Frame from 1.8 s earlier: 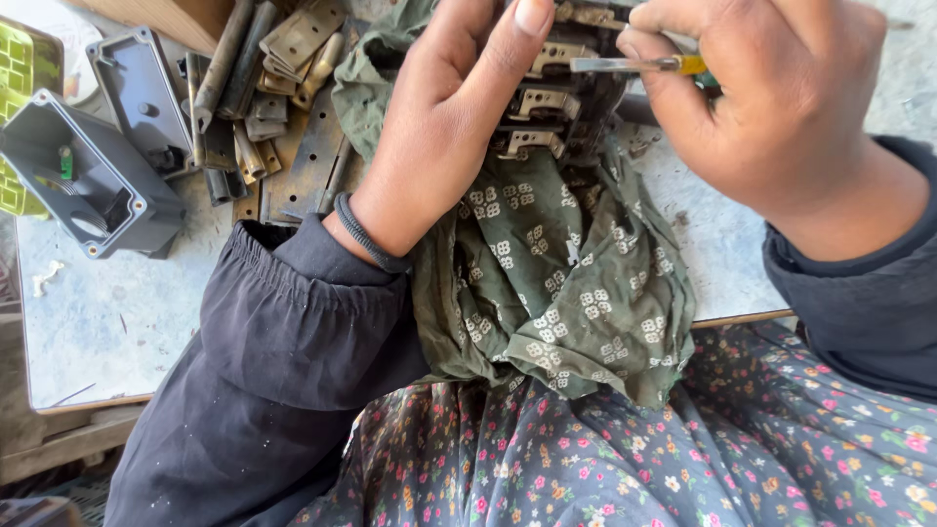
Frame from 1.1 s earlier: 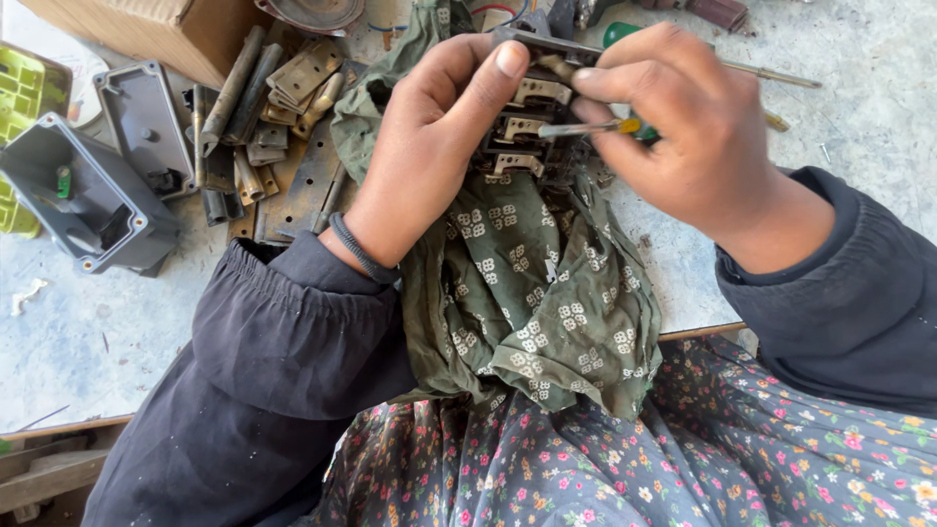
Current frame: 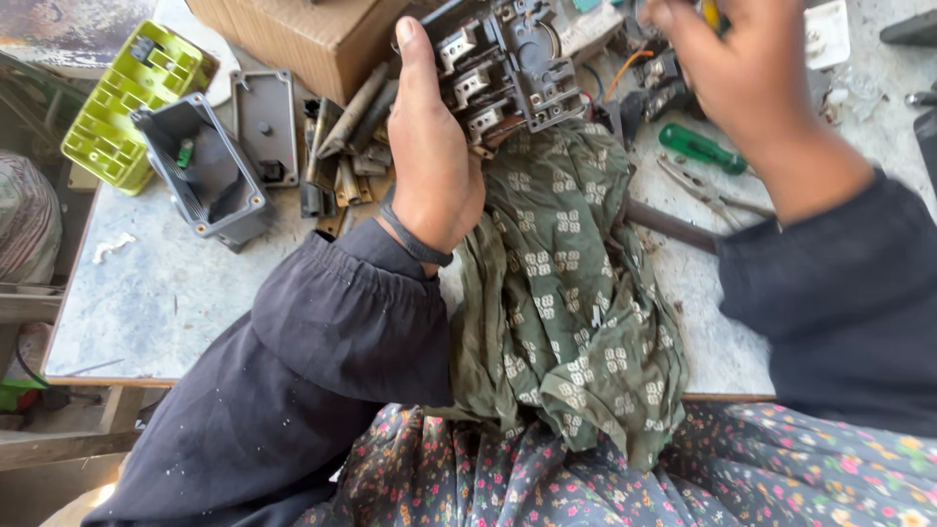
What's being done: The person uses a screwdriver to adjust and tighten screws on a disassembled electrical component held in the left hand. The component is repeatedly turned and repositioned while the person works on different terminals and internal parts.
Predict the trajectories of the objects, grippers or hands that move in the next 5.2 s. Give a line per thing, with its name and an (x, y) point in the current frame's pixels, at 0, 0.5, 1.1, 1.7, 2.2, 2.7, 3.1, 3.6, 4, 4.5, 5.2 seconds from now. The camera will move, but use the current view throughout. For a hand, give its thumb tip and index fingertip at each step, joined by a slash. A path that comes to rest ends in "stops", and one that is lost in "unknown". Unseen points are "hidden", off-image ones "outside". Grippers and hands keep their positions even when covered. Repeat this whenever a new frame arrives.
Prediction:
black electrical switch block: (505, 70) (495, 39) (573, 127) (579, 124) (589, 120) (516, 110) (543, 117) (649, 45) (653, 46) (613, 88) (572, 162)
small green screwdriver with yellow collar: (710, 15) (678, 67) (640, 129) (670, 149) (620, 173) (649, 147) (582, 182) (758, 105) (741, 84) (705, 105) (666, 145)
green patterned cloth: (564, 285) (564, 285) (564, 285) (564, 285) (564, 285) (564, 285) (564, 285) (564, 285) (555, 270) (552, 255) (573, 300)
left hand: (403, 37)/(469, 26) (395, 17)/(440, 5) (562, 123)/(557, 105) (543, 95)/(586, 69) (579, 125)/(589, 87) (449, 25)/(557, 60) (446, 44)/(537, 31) (491, 24)/(553, 23) (496, 167)/(473, 133) (497, 29)/(529, 40) (539, 78)/(591, 60)

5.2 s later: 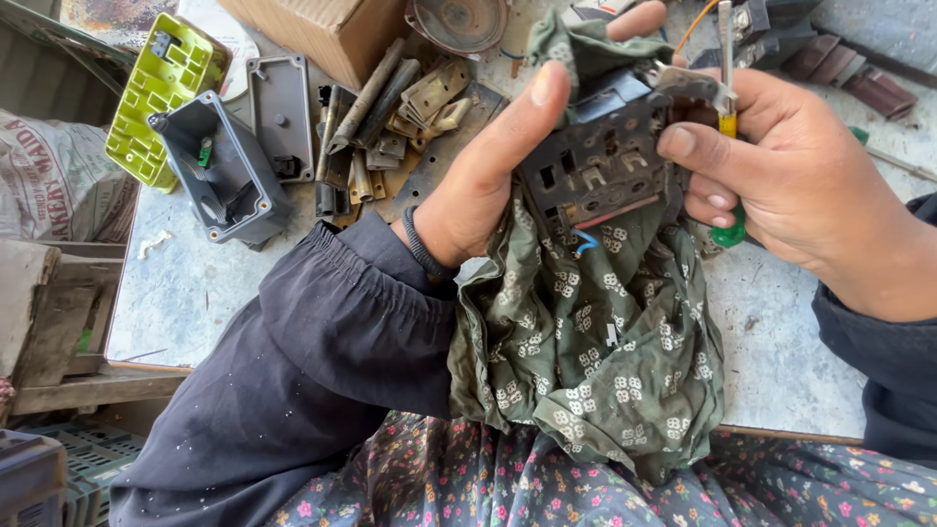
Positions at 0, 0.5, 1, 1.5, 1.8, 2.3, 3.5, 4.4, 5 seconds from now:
black electrical switch block: (600, 154) (602, 156) (585, 150) (577, 138) (577, 133) (569, 126) (567, 130) (581, 114) (521, 5)
small green screwdriver with yellow collar: (728, 129) (742, 119) (753, 169) (735, 141) (755, 154) stops
claw hammer: (724, 223) (724, 223) (724, 223) (724, 223) (709, 217) (751, 151) (621, 131) (735, 60) (701, 139)
left hand: (542, 65)/(627, 30) (535, 57)/(639, 53) (530, 53)/(621, 43) (487, 34)/(599, 58) (479, 28)/(600, 50) (564, 83)/outside (558, 190)/(553, 26) (568, 179)/(544, 12) outside
right hand: (675, 140)/(660, 115) (668, 151)/(714, 84) (735, 183)/(742, 153) (716, 194)/(746, 179) (711, 237)/(734, 201) (772, 176)/(760, 144) (691, 157)/(693, 138) (710, 125)/(724, 76) (714, 166)/(712, 121)

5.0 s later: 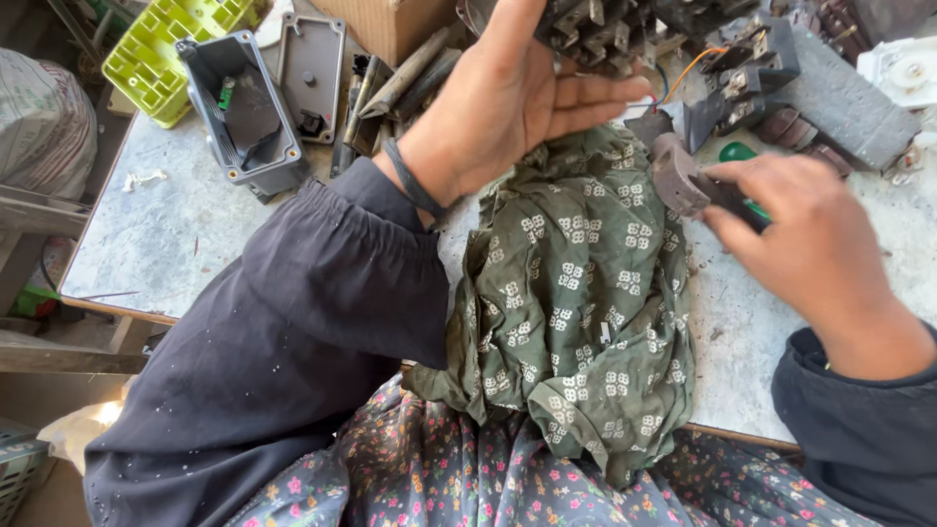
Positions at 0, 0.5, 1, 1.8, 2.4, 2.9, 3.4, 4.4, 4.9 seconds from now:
black electrical switch block: (608, 29) (696, 154) (704, 162) (716, 167) (710, 167) (695, 167) (694, 169) (670, 192) (675, 225)
green patterned cloth: (571, 300) (571, 300) (571, 300) (571, 300) (600, 282) (600, 286) (606, 290) (613, 298) (600, 304)
claw hammer: (710, 187) (864, 300) stops
left hand: outside (648, 73)/(660, 160) (655, 111)/(647, 160) (565, 184)/(574, 118) (627, 102)/(627, 103) (557, 52)/(606, 59) (626, 93)/(666, 110) (600, 82)/(674, 136) (606, 88)/(677, 122)
right hand: (712, 213)/(720, 174) (726, 224)/(773, 136) (776, 202)/(755, 162) (801, 209)/(779, 173) (791, 207)/(766, 166) (757, 217)/(751, 165) (743, 220)/(738, 165) (701, 258)/(734, 202) (713, 257)/(744, 212)

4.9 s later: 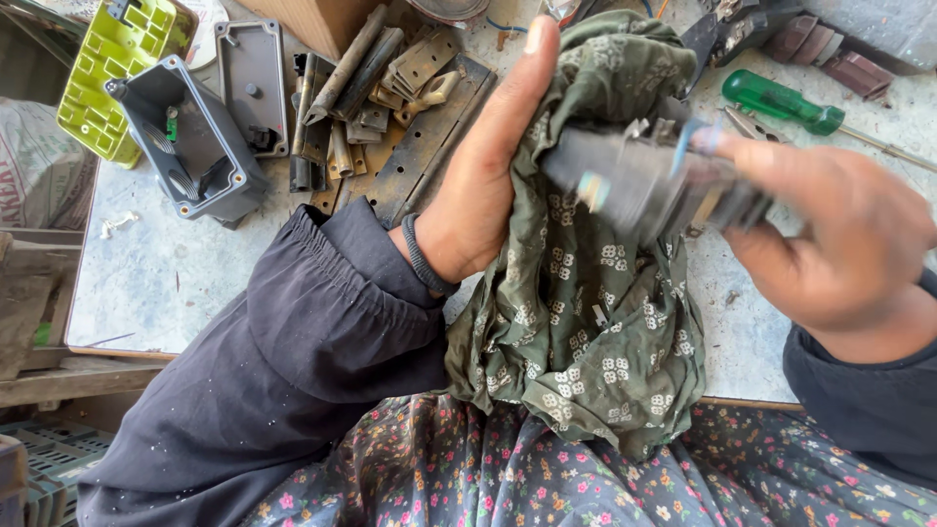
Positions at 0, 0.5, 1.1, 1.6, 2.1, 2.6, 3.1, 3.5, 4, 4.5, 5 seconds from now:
black electrical switch block: (651, 179) (607, 189) (641, 156) (611, 165) (588, 134) (589, 119) (564, 117) (556, 125) (582, 130) (589, 126) (552, 113)
small green screwdriver with yellow collar: (869, 169) (869, 169) (869, 169) (869, 169) (869, 169) (748, 171) (765, 138) (735, 178) (756, 209) (756, 207) (709, 214)
green patterned cloth: (578, 278) (567, 307) (597, 281) (604, 302) (618, 289) (639, 284) (628, 286) (621, 293) (656, 289) (668, 289) (662, 281)
left hand: (534, 38)/(636, 56) (529, 30)/(628, 46) (477, 14)/(645, 51) (560, 71)/(639, 97) (530, 43)/(614, 42) (518, 20)/(634, 68) (456, 4)/(608, 54) (462, 14)/(588, 29) (530, 83)/(614, 3) (552, 111)/outside (486, 49)/outside
right hand: (712, 204)/(733, 149) (683, 215)/(671, 228) (701, 172)/(736, 159) (684, 189)/(672, 199) (709, 205)/(730, 132) (780, 188)/(787, 158) (818, 159)/(816, 142) (738, 221)/(747, 158) (775, 242)/(738, 193) (749, 237)/(719, 184) (689, 250)/(666, 200)

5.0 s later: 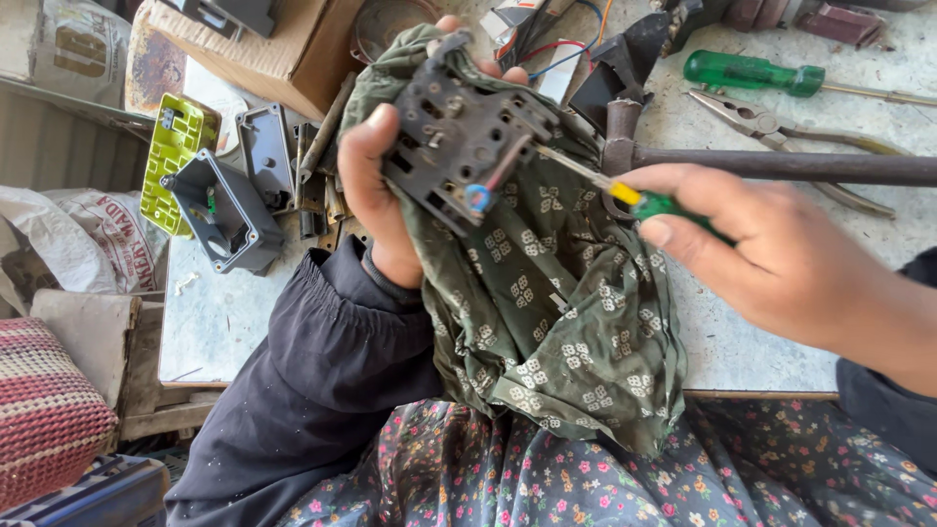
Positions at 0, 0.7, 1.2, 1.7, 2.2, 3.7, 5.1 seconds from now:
black electrical switch block: (466, 143) (465, 140) (494, 178) (451, 140) (458, 137) (468, 147) (458, 141)
small green screwdriver with yellow collar: (637, 199) (656, 199) (646, 211) (610, 207) (608, 209) (627, 201) (592, 195)
green patterned cloth: (549, 278) (549, 277) (548, 301) (542, 293) (540, 282) (550, 289) (539, 290)
left hand: (378, 114)/(459, 37) (371, 107)/(481, 66) (437, 183)/(476, 73) (358, 117)/(458, 72) (383, 104)/(477, 79) (362, 137)/(438, 55) (372, 130)/(459, 75)
right hand: (654, 233)/(628, 188) (655, 238)/(644, 176) (674, 232)/(627, 200) (644, 229)/(598, 193) (624, 241)/(603, 190) (645, 221)/(608, 198) (634, 190)/(615, 175)

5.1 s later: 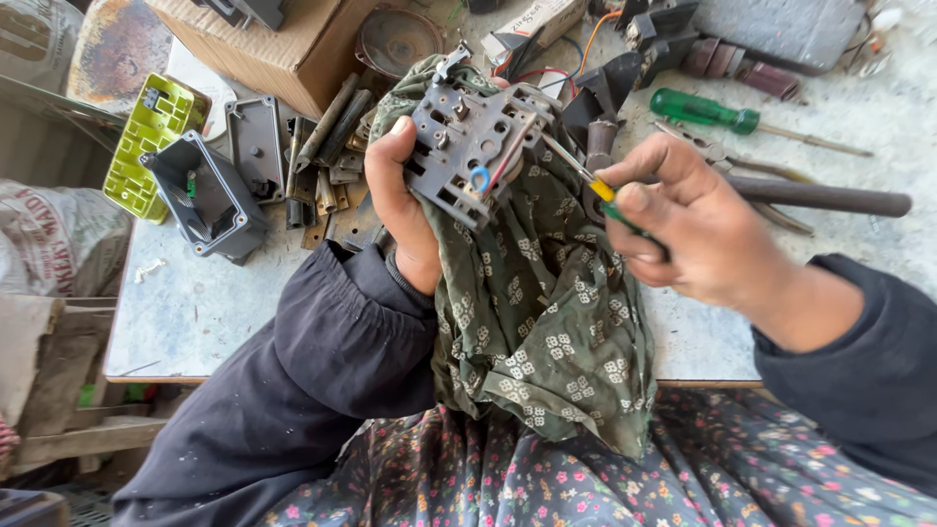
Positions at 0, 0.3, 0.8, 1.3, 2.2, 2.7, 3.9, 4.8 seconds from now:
black electrical switch block: (476, 143) (482, 130) (514, 160) (495, 138) (539, 174) (477, 131) (487, 146) (494, 151)
small green screwdriver with yellow collar: (605, 193) (604, 172) (600, 202) (637, 204) (621, 210) (612, 198) (630, 189) (628, 197)
green patterned cloth: (539, 285) (525, 286) (529, 298) (521, 287) (570, 287) (553, 275) (555, 283) (563, 290)
left hand: (399, 124)/(482, 86) (423, 113)/(472, 53) (499, 164)/(508, 84) (457, 119)/(489, 70) (500, 183)/(515, 88) (409, 104)/(475, 61) (412, 117)/(481, 62) (422, 124)/(489, 68)
right hand: (631, 198)/(614, 185) (621, 197)/(609, 174) (616, 217)/(601, 207) (655, 223)/(647, 201) (637, 227)/(610, 195) (620, 224)/(605, 184) (639, 209)/(628, 179) (637, 223)/(619, 181)

